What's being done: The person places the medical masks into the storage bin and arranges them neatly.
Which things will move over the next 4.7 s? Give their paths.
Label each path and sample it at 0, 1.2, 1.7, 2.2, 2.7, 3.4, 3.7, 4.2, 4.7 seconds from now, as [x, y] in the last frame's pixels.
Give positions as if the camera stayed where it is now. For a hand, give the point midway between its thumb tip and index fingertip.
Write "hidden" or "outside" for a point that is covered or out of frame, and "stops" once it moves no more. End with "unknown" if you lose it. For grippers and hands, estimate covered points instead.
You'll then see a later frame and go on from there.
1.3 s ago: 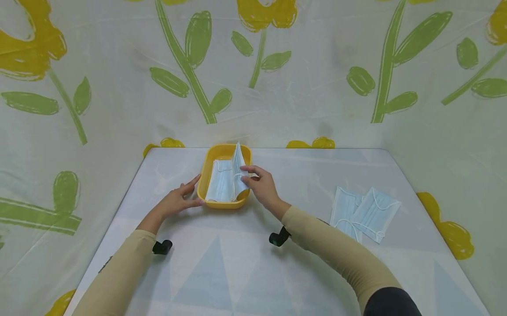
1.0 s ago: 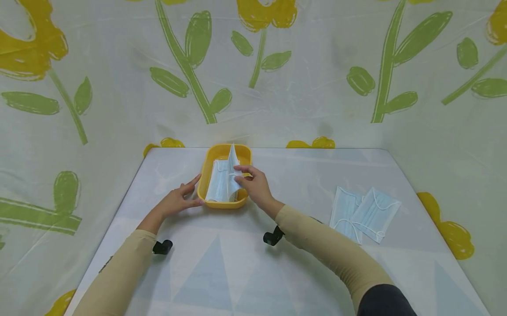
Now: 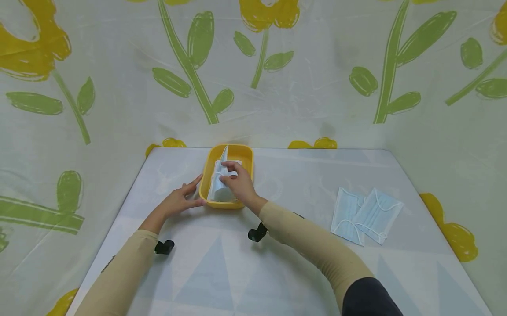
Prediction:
right hand: [218, 171] [220, 178] [222, 179] [224, 179] [228, 176] [242, 174] [248, 174] [257, 177] [264, 178]

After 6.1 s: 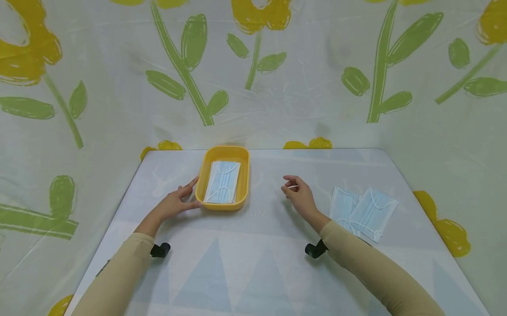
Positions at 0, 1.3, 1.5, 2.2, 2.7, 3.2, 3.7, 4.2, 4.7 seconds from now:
right hand: [282, 183] [306, 190] [311, 191] [324, 196] [341, 201] [355, 205] [373, 208] [389, 213] [389, 214]

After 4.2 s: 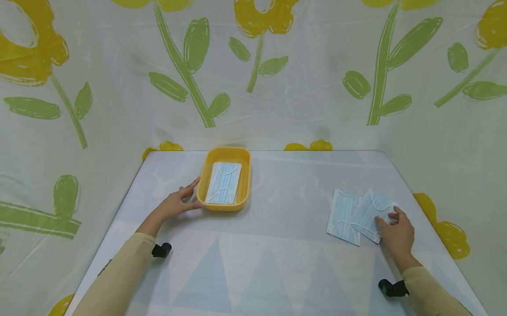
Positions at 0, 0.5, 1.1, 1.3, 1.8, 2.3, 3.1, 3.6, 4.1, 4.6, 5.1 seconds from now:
light blue medical mask: [372, 215] [373, 216] [371, 217] [371, 217] [373, 214] [377, 208] [355, 202] [344, 200] [334, 196] [322, 193] [311, 191]
right hand: [389, 215] [389, 215] [383, 218] [383, 218] [388, 213] [392, 206] [370, 199] [357, 196] [346, 193] [333, 189] [322, 187]

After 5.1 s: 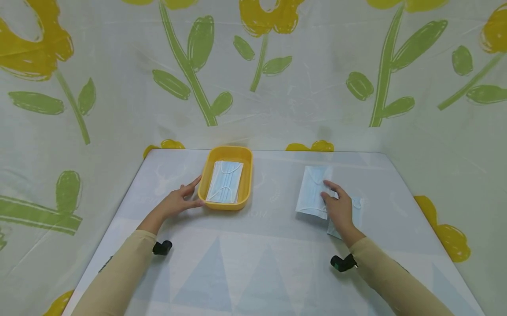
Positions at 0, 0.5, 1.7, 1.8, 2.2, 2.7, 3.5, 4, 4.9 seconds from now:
light blue medical mask: [314, 191] [305, 190] [285, 184] [284, 184] [278, 183] [272, 181] [255, 178] [246, 177] [230, 175]
right hand: [324, 188] [313, 185] [292, 180] [291, 179] [285, 178] [278, 175] [261, 172] [253, 171] [235, 169]

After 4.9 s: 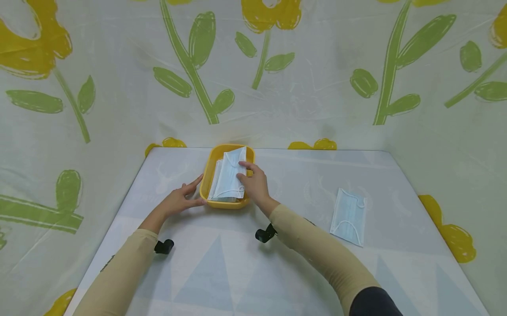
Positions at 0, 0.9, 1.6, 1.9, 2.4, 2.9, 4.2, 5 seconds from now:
light blue medical mask: [231, 174] [223, 177] [222, 178] [224, 179] stops
right hand: [236, 168] [224, 173] [224, 174] [229, 173] [237, 172] [247, 173] [267, 179] [280, 183]

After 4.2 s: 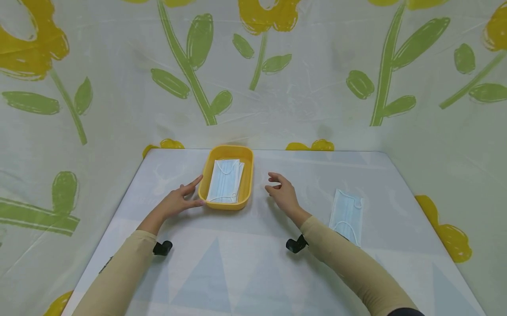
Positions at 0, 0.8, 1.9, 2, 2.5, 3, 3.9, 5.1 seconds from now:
right hand: [265, 180] [278, 184] [293, 187] [295, 187] [301, 191] [307, 193] [323, 198] [349, 206]

